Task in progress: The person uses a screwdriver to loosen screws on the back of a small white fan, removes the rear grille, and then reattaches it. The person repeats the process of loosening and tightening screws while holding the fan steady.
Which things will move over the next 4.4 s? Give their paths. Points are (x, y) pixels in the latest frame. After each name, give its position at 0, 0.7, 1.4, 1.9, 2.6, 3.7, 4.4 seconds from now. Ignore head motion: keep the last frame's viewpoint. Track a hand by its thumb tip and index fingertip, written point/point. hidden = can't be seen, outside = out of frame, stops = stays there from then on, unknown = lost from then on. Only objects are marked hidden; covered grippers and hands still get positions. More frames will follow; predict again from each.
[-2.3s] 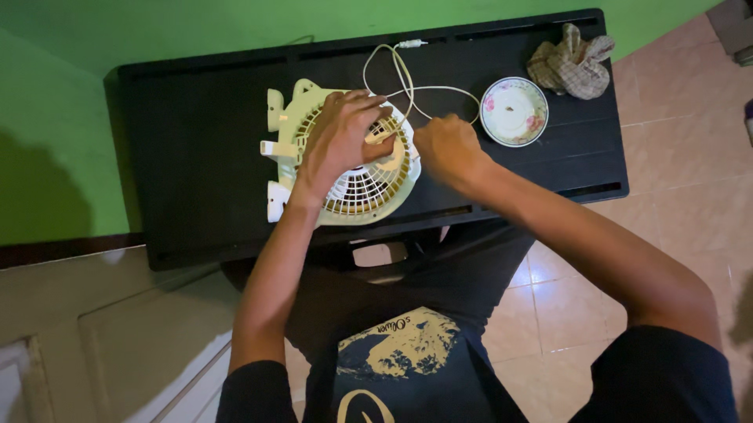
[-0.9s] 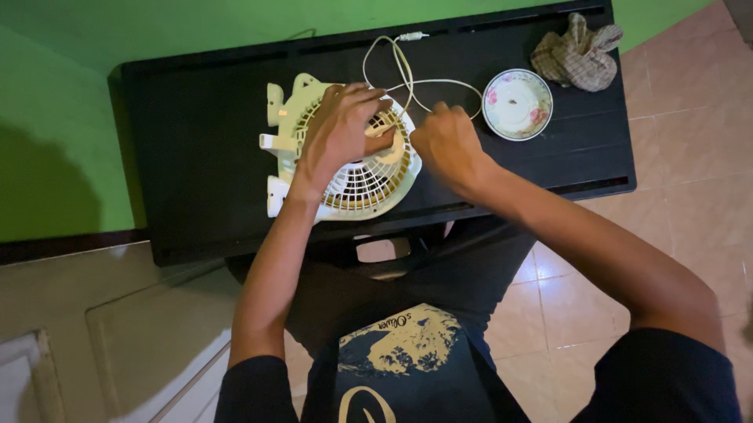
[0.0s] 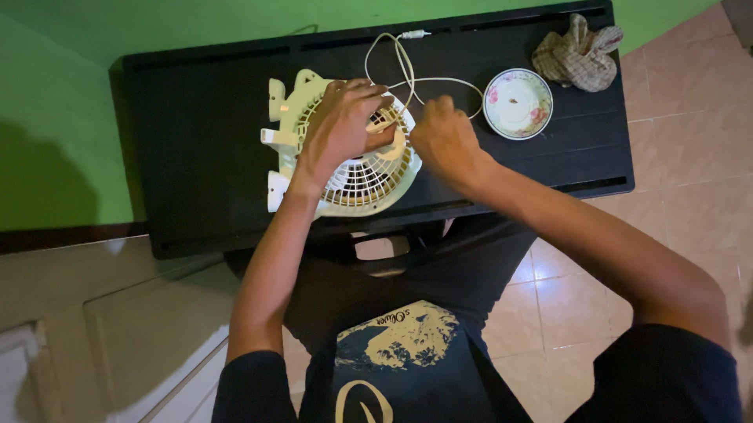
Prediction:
right hand: (426, 141)/(429, 137) (430, 140)/(435, 137) (430, 145)/(433, 142) (428, 141)/(431, 137) (433, 148)/(432, 143) (432, 145)/(436, 144) (429, 154)/(434, 153)

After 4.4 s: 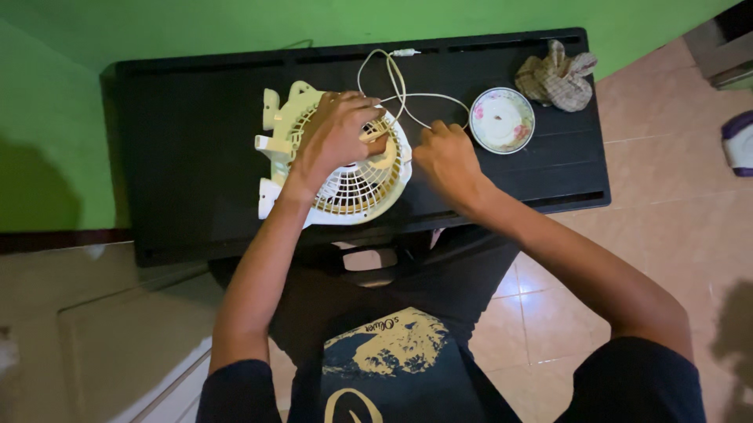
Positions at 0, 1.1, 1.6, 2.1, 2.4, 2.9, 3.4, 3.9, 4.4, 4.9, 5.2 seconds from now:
screwdriver with brown handle: hidden (452, 140) (432, 143) (437, 136) stops
right hand: (426, 164)/(430, 163) (462, 157)/(458, 142) (425, 168)/(427, 151) (411, 167)/(412, 160) (406, 170)/(412, 160) (411, 167)/(410, 156) (411, 168)/(412, 161) (408, 169)/(411, 159) (405, 171)/(409, 159) (410, 175)/(409, 161) (412, 169)/(417, 158)

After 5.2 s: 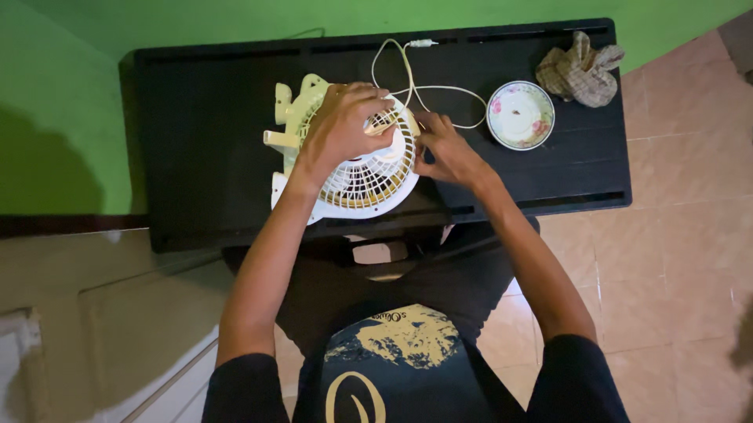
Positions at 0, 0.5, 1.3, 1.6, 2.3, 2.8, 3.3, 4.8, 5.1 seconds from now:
screwdriver with brown handle: (440, 137) (440, 137) (440, 137) (440, 137) (471, 162) (431, 178) (401, 155) (401, 135) (408, 144)
left hand: (394, 134)/(391, 105) (394, 129)/(391, 107) (394, 132)/(390, 107) (392, 124)/(388, 102) (398, 167)/(357, 93) (407, 120)/(368, 83) (410, 119)/(372, 88) (411, 130)/(373, 90) (415, 129)/(376, 81)
right hand: (417, 164)/(423, 153) (462, 139)/(466, 132) (535, 119)/(538, 118) (460, 163)/(470, 144) (516, 166)/(515, 163) (500, 174)/(499, 169) (476, 168)/(477, 159) (446, 179)/(442, 176) (440, 173)/(448, 176)

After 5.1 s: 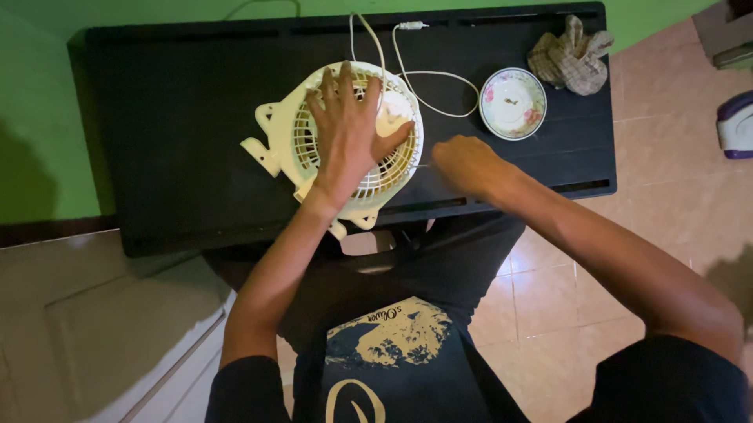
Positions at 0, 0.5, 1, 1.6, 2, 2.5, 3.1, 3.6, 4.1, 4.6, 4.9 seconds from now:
screwdriver with brown handle: (438, 166) (430, 171) (444, 168) (450, 172) (446, 169) (449, 171) stops
right hand: (440, 169)/(447, 172) (442, 189)/(439, 185) (460, 182)/(462, 179) (456, 179)/(460, 177) (449, 178)/(460, 182) (447, 181)/(459, 186) (451, 177)/(459, 180) (450, 174)/(449, 174) (450, 176)/(460, 177) stops

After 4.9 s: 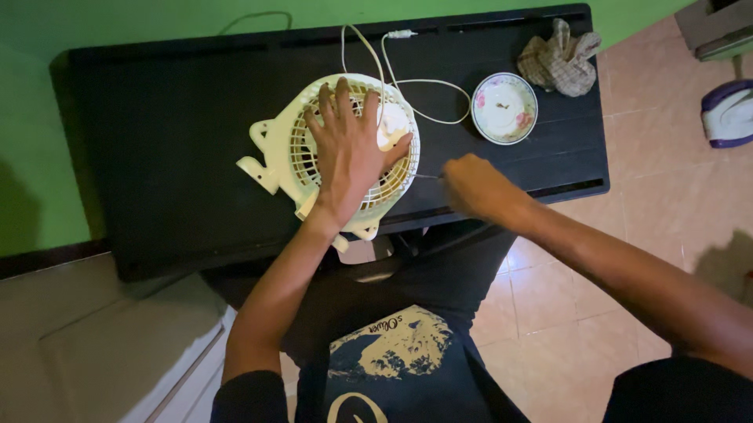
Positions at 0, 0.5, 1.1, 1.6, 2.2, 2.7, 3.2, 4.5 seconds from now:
screwdriver with brown handle: (446, 177) (446, 178) (446, 177) (441, 177) (431, 179) (435, 173) (426, 176) (429, 180)
right hand: (443, 183)/(453, 187) (444, 182)/(455, 183) (445, 187)/(449, 183) (440, 184)/(451, 185) (443, 196)/(442, 193) (437, 177)/(443, 172) (432, 194)/(437, 194) (436, 201)/(442, 200)

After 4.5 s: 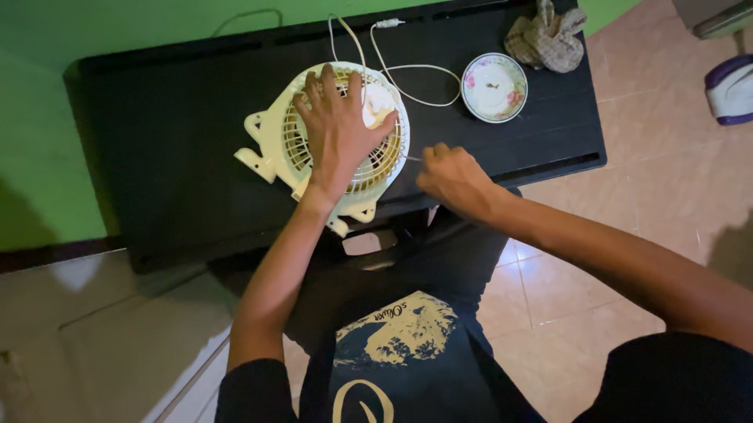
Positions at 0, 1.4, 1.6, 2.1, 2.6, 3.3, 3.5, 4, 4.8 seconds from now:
right hand: (433, 182)/(439, 180) (434, 164)/(436, 158) (429, 172)/(433, 171) (436, 163)/(435, 161) (439, 164)/(436, 161) (427, 171)/(425, 168) (421, 174)/(420, 170) (421, 170)/(421, 168) (427, 176)/(430, 174)

